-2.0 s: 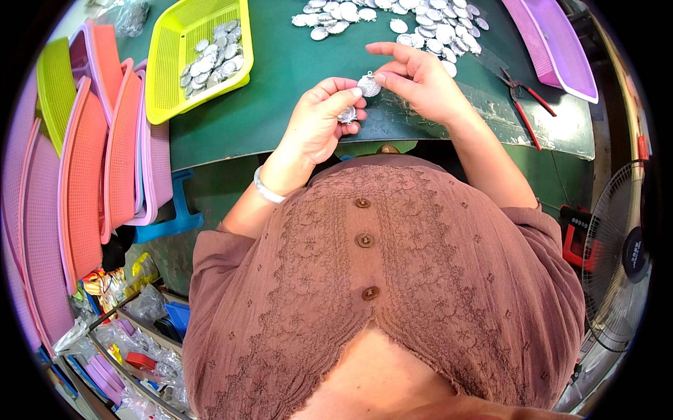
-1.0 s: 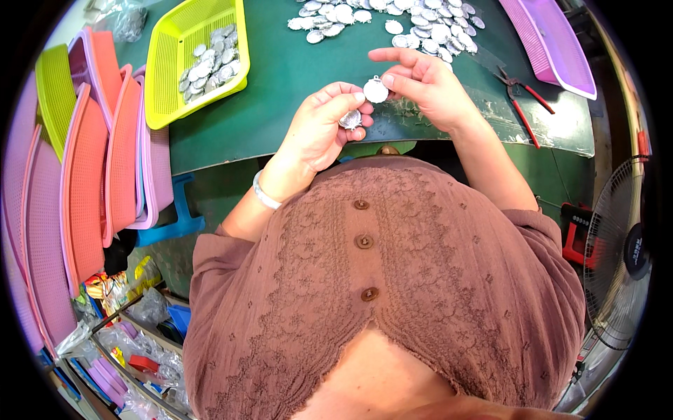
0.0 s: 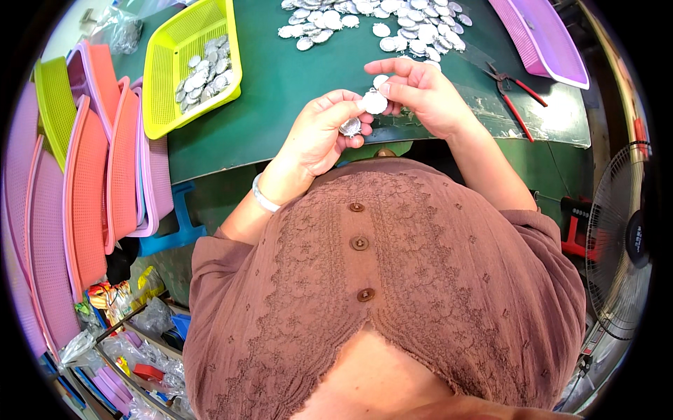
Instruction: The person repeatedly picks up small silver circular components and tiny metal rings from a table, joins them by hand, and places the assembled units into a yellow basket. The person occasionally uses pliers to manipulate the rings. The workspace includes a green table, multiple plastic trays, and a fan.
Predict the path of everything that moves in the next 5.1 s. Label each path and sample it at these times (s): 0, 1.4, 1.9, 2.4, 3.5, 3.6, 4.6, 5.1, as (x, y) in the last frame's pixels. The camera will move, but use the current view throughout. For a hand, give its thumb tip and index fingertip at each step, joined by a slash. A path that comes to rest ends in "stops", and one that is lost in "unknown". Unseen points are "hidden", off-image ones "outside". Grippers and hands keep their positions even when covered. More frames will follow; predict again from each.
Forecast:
pile of silver pendants: (379, 24) outside (366, 27) (355, 38) stops
round silver pendant: hidden hidden hidden hidden (357, 90) (355, 93) (379, 106) (347, 124)
left hand: (361, 101)/(365, 105) (325, 28)/(307, 10) (335, 64)/(328, 44) (326, 98)/(324, 75) (344, 92)/(350, 93) (343, 93)/(348, 93) (375, 115)/(371, 101) (362, 100)/(362, 98)
right hand: (381, 87)/(366, 73) (385, 65)/(391, 29) (363, 22)/outside (378, 78)/(364, 52) (381, 88)/(374, 55) (384, 91)/(376, 57) (392, 100)/(380, 67) (395, 80)/(384, 52)

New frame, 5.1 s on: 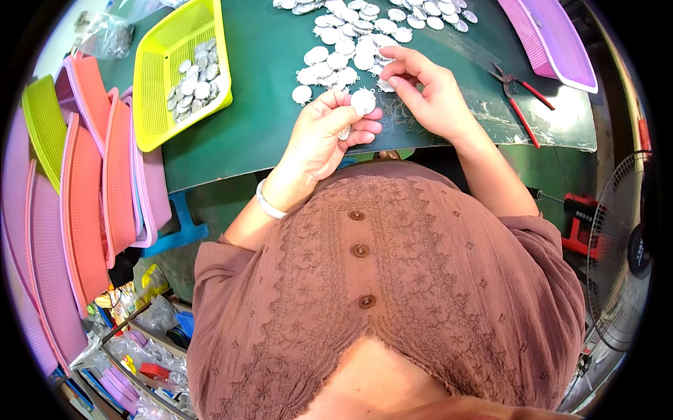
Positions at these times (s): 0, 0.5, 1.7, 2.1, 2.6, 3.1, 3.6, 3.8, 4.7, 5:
round silver pendant: (363, 102) (351, 101) (346, 111) (349, 112) (350, 114) (350, 115) (349, 115) (351, 112) (354, 128) (353, 128)
round silver pendant: (386, 84) (387, 91) (387, 91) (382, 94) (375, 93) (372, 96) (380, 92) (383, 91) (395, 88) (394, 90)
left hand: (360, 106)/(359, 104) (353, 110)/(342, 105) (342, 106)/(351, 91) (346, 105)/(358, 94) (351, 106)/(359, 98) (356, 102)/(358, 97) (342, 98)/(360, 94) (337, 93)/(364, 89) (352, 112)/(362, 102) (350, 112)/(362, 103)
right hand: (395, 83)/(383, 54) (400, 101)/(381, 71) (395, 98)/(386, 48) (390, 100)/(384, 45) (389, 94)/(381, 52) (387, 87)/(373, 69) (394, 85)/(383, 63) (397, 85)/(389, 60) (407, 101)/(403, 61) (399, 103)/(388, 64)

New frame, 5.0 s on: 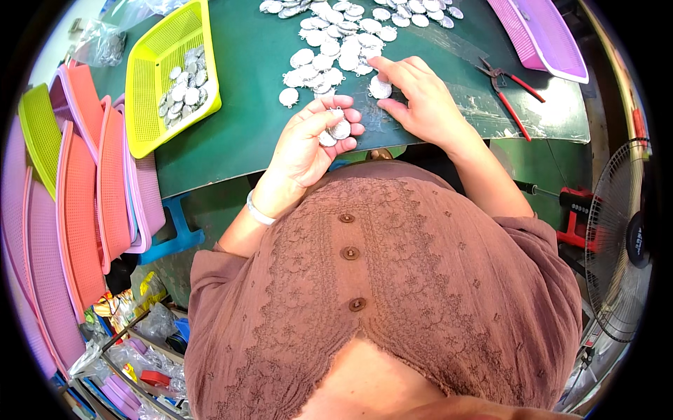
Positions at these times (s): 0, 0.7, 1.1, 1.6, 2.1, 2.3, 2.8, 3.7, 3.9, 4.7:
round silver pendant: (380, 88) (382, 96) (376, 96) (369, 97) (350, 105) (352, 106) (341, 110) hidden hidden hidden
round silver pendant: (383, 69) (383, 69) (383, 69) (383, 69) (383, 69) (383, 69) (383, 69) (385, 66) (377, 75) (362, 103)
right hand: (386, 101)/(373, 62) (389, 98)/(363, 70) (391, 93)/(379, 59) (380, 88)/(372, 65) (375, 94)/(366, 63) (395, 80)/(390, 48) (391, 79)/(385, 47) (394, 65)/(391, 38) (385, 70)/(379, 46) (365, 98)/(348, 66)

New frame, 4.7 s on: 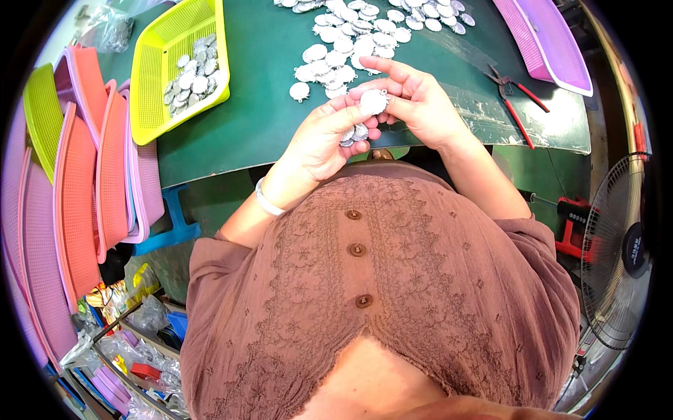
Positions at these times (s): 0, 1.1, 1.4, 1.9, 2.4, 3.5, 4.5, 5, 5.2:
round silver pendant: (373, 102) (369, 102) (357, 106) (349, 113) (350, 120) (335, 120) hidden hidden hidden
round silver pendant: (392, 85) (392, 85) (392, 85) (391, 85) (384, 86) (337, 95) hidden hidden hidden
left hand: (365, 104)/(371, 103) (363, 107)/(364, 100) (355, 105)/(359, 101) (352, 107)/(356, 94) (352, 98)/(365, 96) (327, 87)/(338, 90) (343, 96)/(341, 84) (354, 100)/(348, 86) (355, 102)/(347, 86)
right hand: (377, 96)/(360, 65) (403, 94)/(395, 56) (403, 93)/(395, 55) (402, 92)/(395, 52) (386, 97)/(390, 44) (385, 93)/(381, 55) (372, 85)/(351, 56) (370, 99)/(358, 58) (368, 99)/(357, 60)

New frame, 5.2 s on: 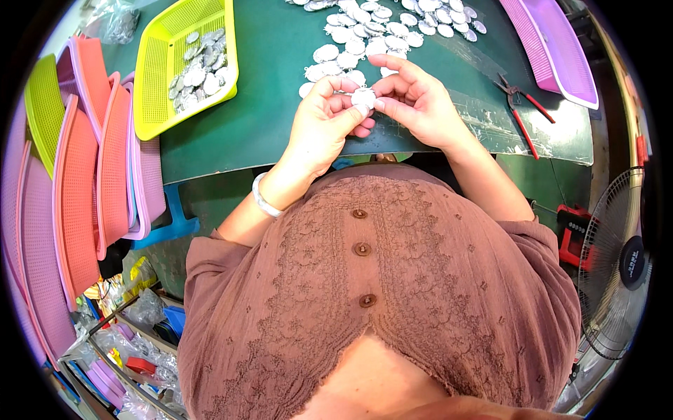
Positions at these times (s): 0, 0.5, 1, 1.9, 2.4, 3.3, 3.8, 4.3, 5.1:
round silver pendant: (364, 100) (364, 99) (363, 102) (334, 119) (328, 122) (332, 125) (334, 126) (331, 124) hidden
round silver pendant: hidden hidden hidden hidden (346, 92) (342, 105) (350, 104) (337, 115) (327, 120)
left hand: (366, 105)/(357, 88) (357, 99)/(358, 90) (352, 100)/(358, 94) (306, 88)/(345, 98) (313, 97)/(340, 102) (334, 105)/(339, 100) (338, 108)/(341, 101) (329, 102)/(342, 94) (314, 93)/(343, 96)
right hand: (379, 103)/(370, 63) (380, 99)/(370, 65) (377, 102)/(370, 67) (356, 89)/(340, 55) (354, 99)/(341, 62) (359, 116)/(345, 81) (362, 106)/(365, 57) (357, 120)/(353, 68) (373, 107)/(361, 65)

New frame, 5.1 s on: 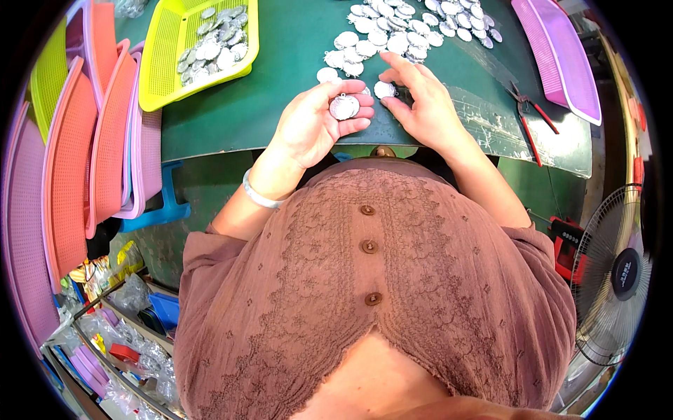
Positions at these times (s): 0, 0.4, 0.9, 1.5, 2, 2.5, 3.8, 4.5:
round silver pendant: (344, 107) (351, 119) (338, 115) (322, 110) (339, 123) (344, 123) (337, 109) (341, 111)
round silver pendant: (385, 90) (370, 100) (370, 105) (323, 107) (339, 121) (344, 121) (339, 107) (343, 108)
left hand: (334, 78)/(362, 85) (360, 96)/(365, 97) (361, 101)/(364, 91) (325, 93)/(327, 89) (350, 96)/(356, 96) (354, 98)/(359, 97) (363, 104)/(362, 101) (368, 110)/(367, 101)
right hand: (390, 99)/(384, 56) (380, 111)/(380, 55) (382, 111)/(380, 53) (371, 105)/(361, 60) (378, 107)/(370, 52) (387, 90)/(386, 47) (389, 93)/(389, 47) (391, 95)/(398, 44)

